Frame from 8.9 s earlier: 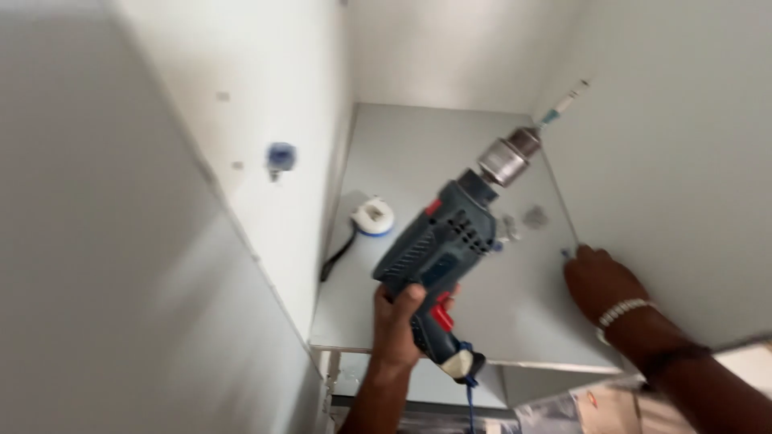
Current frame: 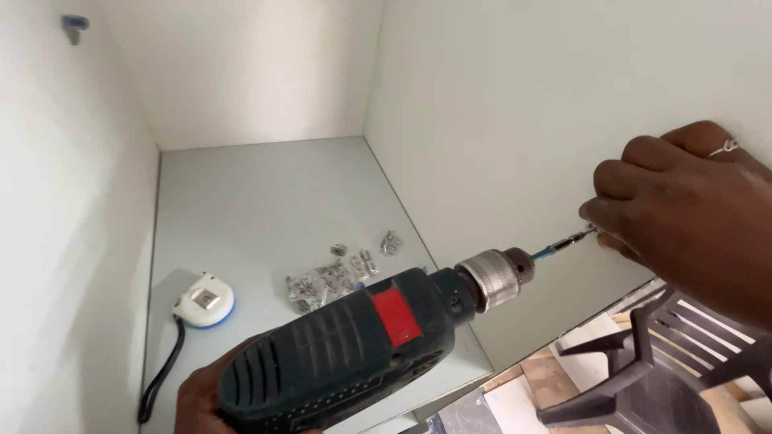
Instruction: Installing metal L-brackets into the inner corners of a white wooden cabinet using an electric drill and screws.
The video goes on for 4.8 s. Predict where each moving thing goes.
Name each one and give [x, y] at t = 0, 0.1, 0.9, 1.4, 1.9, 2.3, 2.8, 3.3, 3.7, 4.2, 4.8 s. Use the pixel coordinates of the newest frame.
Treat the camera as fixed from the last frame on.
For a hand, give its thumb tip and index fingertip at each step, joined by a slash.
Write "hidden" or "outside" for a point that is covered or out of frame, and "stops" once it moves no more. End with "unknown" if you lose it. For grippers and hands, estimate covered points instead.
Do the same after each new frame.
dark green electric drill: hidden [370, 331] [364, 325] [363, 326] [362, 325] [363, 324] [361, 325] [359, 324] [359, 322] [355, 324] [372, 329]
small metal screw: [592, 229] [588, 224] [580, 225] stops
right hand: [617, 240]/[611, 212] [612, 239]/[607, 212] [603, 240]/[599, 214] [604, 241]/[598, 213] [608, 244]/[599, 213] [609, 243]/[602, 214] [607, 244]/[601, 215] [605, 243]/[597, 213] stops

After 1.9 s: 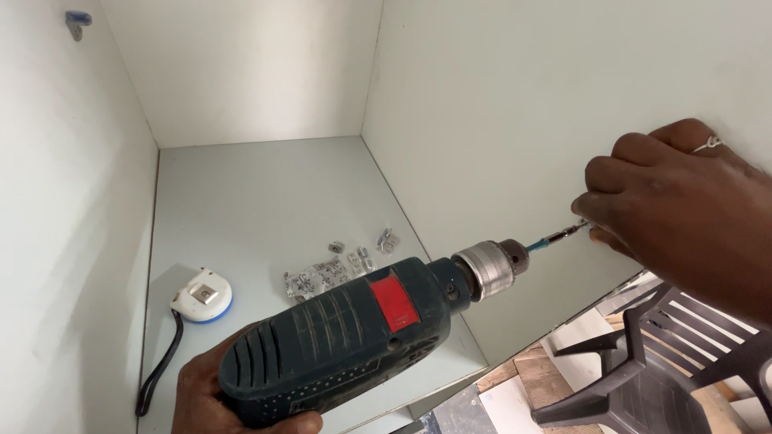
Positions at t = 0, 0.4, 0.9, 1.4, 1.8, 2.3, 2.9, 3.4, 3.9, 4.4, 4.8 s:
dark green electric drill: [362, 325] [362, 324] [361, 325] [359, 324] [358, 322] [355, 325] [371, 329] [377, 329] [369, 316] [366, 323] [376, 319]
left hand: [314, 408]/[300, 328] [314, 405]/[300, 327] [313, 406]/[300, 327] [311, 406]/[299, 328] [314, 401]/[301, 329] [311, 405]/[300, 332] [325, 406]/[300, 321] [342, 411]/[310, 326] [336, 389]/[314, 333] [340, 389]/[313, 335] [355, 390]/[325, 324]
right hand: [608, 243]/[599, 212] [609, 242]/[603, 212] [607, 243]/[601, 214] [606, 242]/[597, 212] [607, 241]/[600, 213] [601, 242]/[593, 216] [602, 240]/[596, 215] [601, 243]/[592, 218] [598, 240]/[590, 220] [593, 247]/[588, 227] [592, 239]/[586, 216]

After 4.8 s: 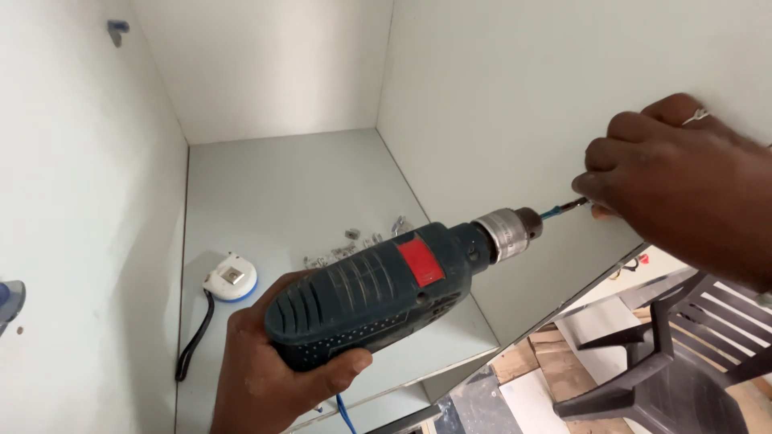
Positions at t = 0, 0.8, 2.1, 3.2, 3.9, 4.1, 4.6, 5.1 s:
dark green electric drill: [388, 285] [226, 282] [202, 298] [206, 280] [205, 276] [198, 271] [241, 283] [236, 279]
left hand: [368, 348]/[340, 290] [188, 348]/[177, 326] [163, 327]/[190, 317] [172, 314]/[197, 309] [169, 311]/[193, 303] [157, 318]/[185, 301] [191, 327]/[211, 306] [190, 319]/[196, 300]
right hand: [611, 210]/[604, 188] [493, 409]/[484, 379] [322, 284]/[317, 279] [321, 275]/[318, 271] [328, 253]/[331, 247] [359, 217]/[358, 220] [401, 181]/[398, 183] [417, 170]/[401, 175]

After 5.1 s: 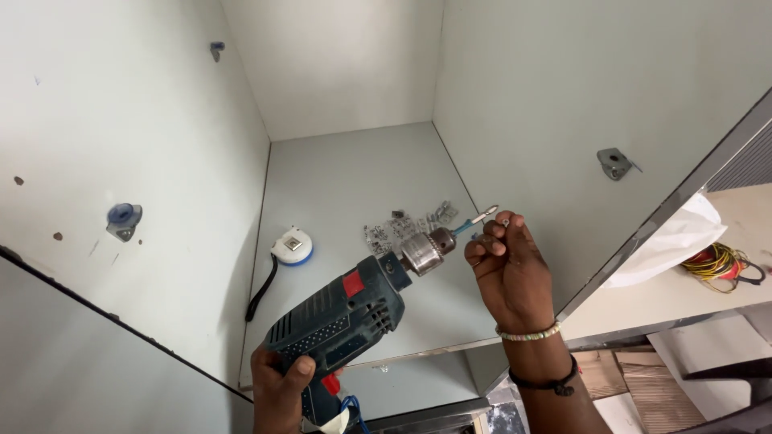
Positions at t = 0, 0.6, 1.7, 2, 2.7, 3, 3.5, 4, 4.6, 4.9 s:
dark green electric drill: [350, 313] [349, 313] [384, 263] [389, 262] [404, 237] [405, 234] [399, 250] [357, 243] [342, 159] [349, 164]
small metal screw: [505, 222] [508, 199] [597, 174] [602, 175] [630, 163] [634, 161] [642, 166] [642, 166] hidden hidden
left hand: [316, 350]/[318, 328] [316, 354]/[313, 331] [341, 302]/[341, 273] [347, 299]/[344, 269] [366, 281]/[351, 237] [371, 284]/[354, 243] [358, 286]/[350, 252] [327, 262]/[319, 243] [322, 152]/[319, 165] [325, 152]/[327, 170]
right hand: [521, 214]/[505, 221] [521, 208]/[504, 203] [607, 193]/[587, 187] [613, 195]/[594, 191] [311, 348]/[319, 317] [320, 342]/[319, 310] [329, 362]/[339, 334] [450, 240]/[444, 211] [438, 255]/[438, 247] [397, 290]/[391, 278]

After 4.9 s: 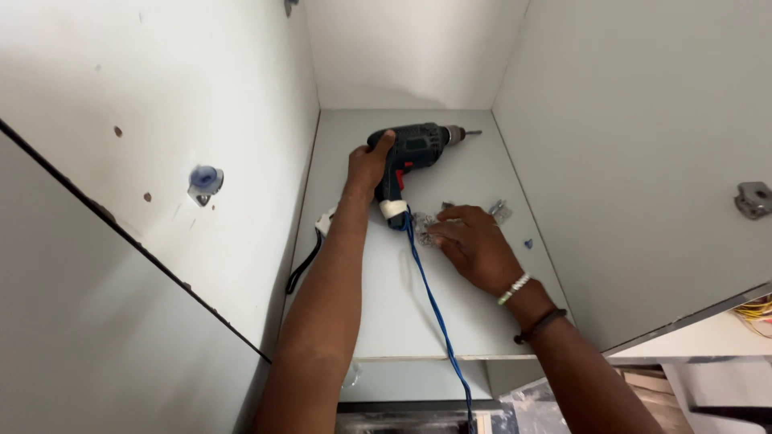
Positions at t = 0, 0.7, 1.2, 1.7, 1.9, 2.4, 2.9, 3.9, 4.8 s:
dark green electric drill: [408, 148] [411, 154] [413, 157] [413, 161] [402, 154] [394, 166] [394, 170] [395, 176] [400, 177]
small metal screw: hidden hidden hidden hidden [506, 137] [530, 142] [526, 149] [531, 153] [529, 158]
left hand: [392, 132]/[388, 153] [404, 146]/[388, 156] [403, 150]/[387, 160] [396, 159]/[385, 160] [379, 161]/[374, 155] [365, 170]/[363, 163] [366, 173]/[365, 166] [368, 177]/[362, 174] [378, 175]/[374, 181]
right hand: [437, 242]/[433, 232] [428, 243]/[429, 238] [436, 228]/[437, 225] [508, 152]/[498, 152] [522, 148]/[515, 147] [538, 139]/[527, 137] [541, 142]/[529, 142] [546, 149]/[529, 152] [540, 154]/[529, 154]

